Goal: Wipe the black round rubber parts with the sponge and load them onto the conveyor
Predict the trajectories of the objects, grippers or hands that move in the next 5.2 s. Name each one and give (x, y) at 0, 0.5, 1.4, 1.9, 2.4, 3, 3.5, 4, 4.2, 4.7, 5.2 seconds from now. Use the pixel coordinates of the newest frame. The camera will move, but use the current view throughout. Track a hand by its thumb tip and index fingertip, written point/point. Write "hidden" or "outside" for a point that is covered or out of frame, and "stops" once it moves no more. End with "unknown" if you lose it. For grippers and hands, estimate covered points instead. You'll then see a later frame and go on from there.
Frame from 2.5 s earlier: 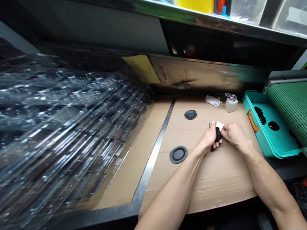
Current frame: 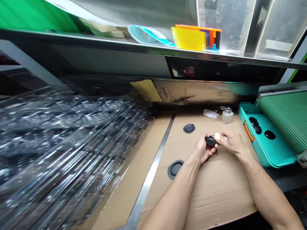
black round rubber part: (211, 141) (206, 138) (211, 134) (189, 128) (192, 127) (190, 127) stops
black round rubber part: (258, 130) (258, 130) (258, 130) (258, 130) (258, 130) (261, 130) (262, 132) (233, 126) (211, 135) (208, 135) (208, 136)
cream round sponge: (218, 137) (218, 137) (218, 137) (216, 136) (225, 136) hidden hidden hidden (222, 134) (214, 137) (211, 138)
left hand: (209, 134)/(218, 140) (204, 134)/(213, 135) (219, 138)/(205, 122) (187, 124)/(188, 126) (191, 123)/(187, 125) (264, 131)/(262, 129) (271, 132)/(264, 130) (236, 122)/(238, 117) (205, 133)/(212, 126) (204, 131)/(210, 130) (206, 131)/(209, 131)
right hand: (222, 137)/(222, 139) (231, 133)/(231, 134) (230, 134)/(229, 129) (215, 143)/(215, 138) (215, 144)/(215, 139) unknown

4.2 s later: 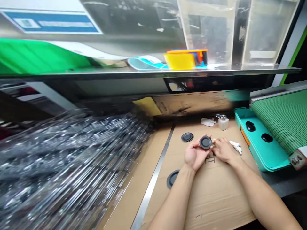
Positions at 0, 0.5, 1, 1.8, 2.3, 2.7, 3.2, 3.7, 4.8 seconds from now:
cream round sponge: (214, 142) (208, 145) (205, 146) (207, 143) (216, 139) (210, 148) (213, 138) (215, 138) (234, 144)
small white cloth: (236, 146) (236, 146) (236, 146) (236, 146) (236, 146) (236, 146) (236, 146) (236, 146) (230, 141)
left hand: (199, 141)/(206, 134) (200, 139)/(205, 138) (201, 139)/(204, 139) (205, 140)/(211, 137) (204, 139)/(210, 135) (206, 139)/(212, 135) (204, 141)/(212, 138) (204, 141)/(211, 138) (195, 137)/(202, 135)
right hand: (214, 147)/(213, 144) (206, 147)/(208, 141) (206, 150)/(204, 143) (207, 146)/(206, 140) (213, 143)/(217, 132) (211, 143)/(211, 144) (211, 141)/(214, 140) (214, 141)/(217, 139) (229, 141)/(231, 138)

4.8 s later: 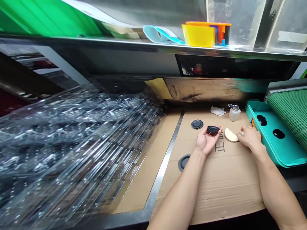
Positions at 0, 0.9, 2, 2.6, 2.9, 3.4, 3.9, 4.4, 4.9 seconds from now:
black round rubber part: (213, 130) (221, 134) (218, 135) (222, 140) (222, 140) (223, 140) (223, 140) (217, 135) (215, 135)
small white cloth: (242, 133) (238, 121) (220, 130) hidden hidden hidden hidden (237, 130) (238, 128)
left hand: (207, 125)/(214, 124) (216, 126)/(222, 128) (212, 126)/(221, 130) (219, 129)/(226, 140) (221, 130)/(225, 142) (221, 131)/(226, 143) (222, 131)/(227, 144) (213, 130)/(222, 132) (212, 131)/(220, 131)
right hand: (240, 133)/(242, 131) (238, 119)/(237, 121) (221, 127)/(222, 129) (223, 135)/(223, 137) (224, 136)/(225, 138) (225, 136)/(225, 139) (226, 137)/(226, 140) (232, 129)/(230, 129) (233, 126)/(232, 127)

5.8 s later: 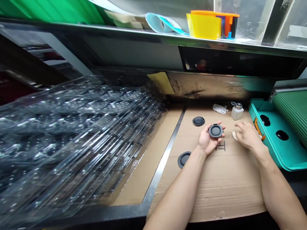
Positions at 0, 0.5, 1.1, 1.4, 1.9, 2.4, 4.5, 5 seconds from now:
black round rubber part: (215, 131) (222, 128) (215, 130) (216, 128) (226, 132) (192, 150) hidden hidden
black round rubber part: hidden hidden hidden hidden hidden hidden (304, 101) (211, 129)
cream round sponge: (235, 135) (219, 132) (230, 128) (229, 129) (229, 130) (229, 131) hidden (225, 133)
small white cloth: (241, 132) (252, 133) stops
left hand: (212, 124)/(221, 121) (218, 127)/(224, 125) (211, 125)/(217, 123) (214, 123)/(218, 121) (233, 138)/(218, 118) (191, 140)/(191, 144) outside/(298, 97) (206, 123)/(215, 126)
right hand: (239, 133)/(236, 127) (219, 136)/(218, 128) (229, 132)/(229, 130) (228, 132)/(228, 130) (231, 134)/(229, 130) (228, 132)/(229, 129) (230, 133)/(227, 130) (227, 135)/(226, 134)

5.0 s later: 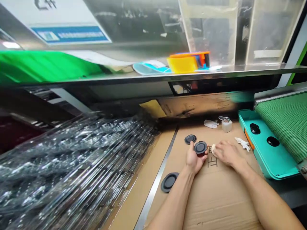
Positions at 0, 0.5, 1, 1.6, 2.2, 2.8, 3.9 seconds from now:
black round rubber part: (200, 148) (200, 147) (202, 147) (206, 148) (207, 154) (209, 148) (209, 154)
cream round sponge: (214, 149) (203, 151) (205, 146) (201, 144) (200, 151) (209, 145) hidden
small white cloth: (243, 144) (243, 144) (243, 144) (243, 144) (243, 144) (243, 144) (216, 152)
left hand: (195, 142)/(204, 144) (195, 144)/(201, 140) (197, 145)/(202, 140) (201, 143)/(207, 140) (206, 143)/(212, 141) (204, 145)/(210, 142) (204, 143)/(214, 151)
right hand: (216, 150)/(217, 150) (219, 149)/(217, 142) (215, 148)/(215, 143) (207, 153)/(207, 148) (209, 150)/(210, 144) (211, 148)/(212, 146) (213, 150)/(212, 152)

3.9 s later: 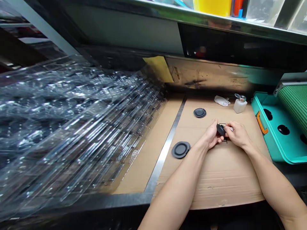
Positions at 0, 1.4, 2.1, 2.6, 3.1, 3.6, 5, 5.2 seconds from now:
black round rubber part: (221, 130) (224, 134) (224, 136) (223, 133) (224, 133) (225, 137) (222, 123) (222, 123)
small white cloth: (229, 129) (229, 131) (232, 130) (233, 129) (231, 130) hidden (256, 129) (256, 129)
left hand: (217, 118)/(227, 128) (222, 121)/(229, 137) (222, 123)/(228, 137) (218, 122)/(228, 132) (221, 122)/(231, 134) (224, 123)/(229, 138) (232, 127)/(215, 106) (231, 127)/(218, 108)
right hand: (226, 127)/(225, 128) (228, 130)/(226, 134) (227, 130)/(226, 133) (231, 128)/(229, 131) (228, 130)/(227, 132) (230, 132)/(229, 135) (230, 128)/(233, 122) (230, 128)/(233, 122)

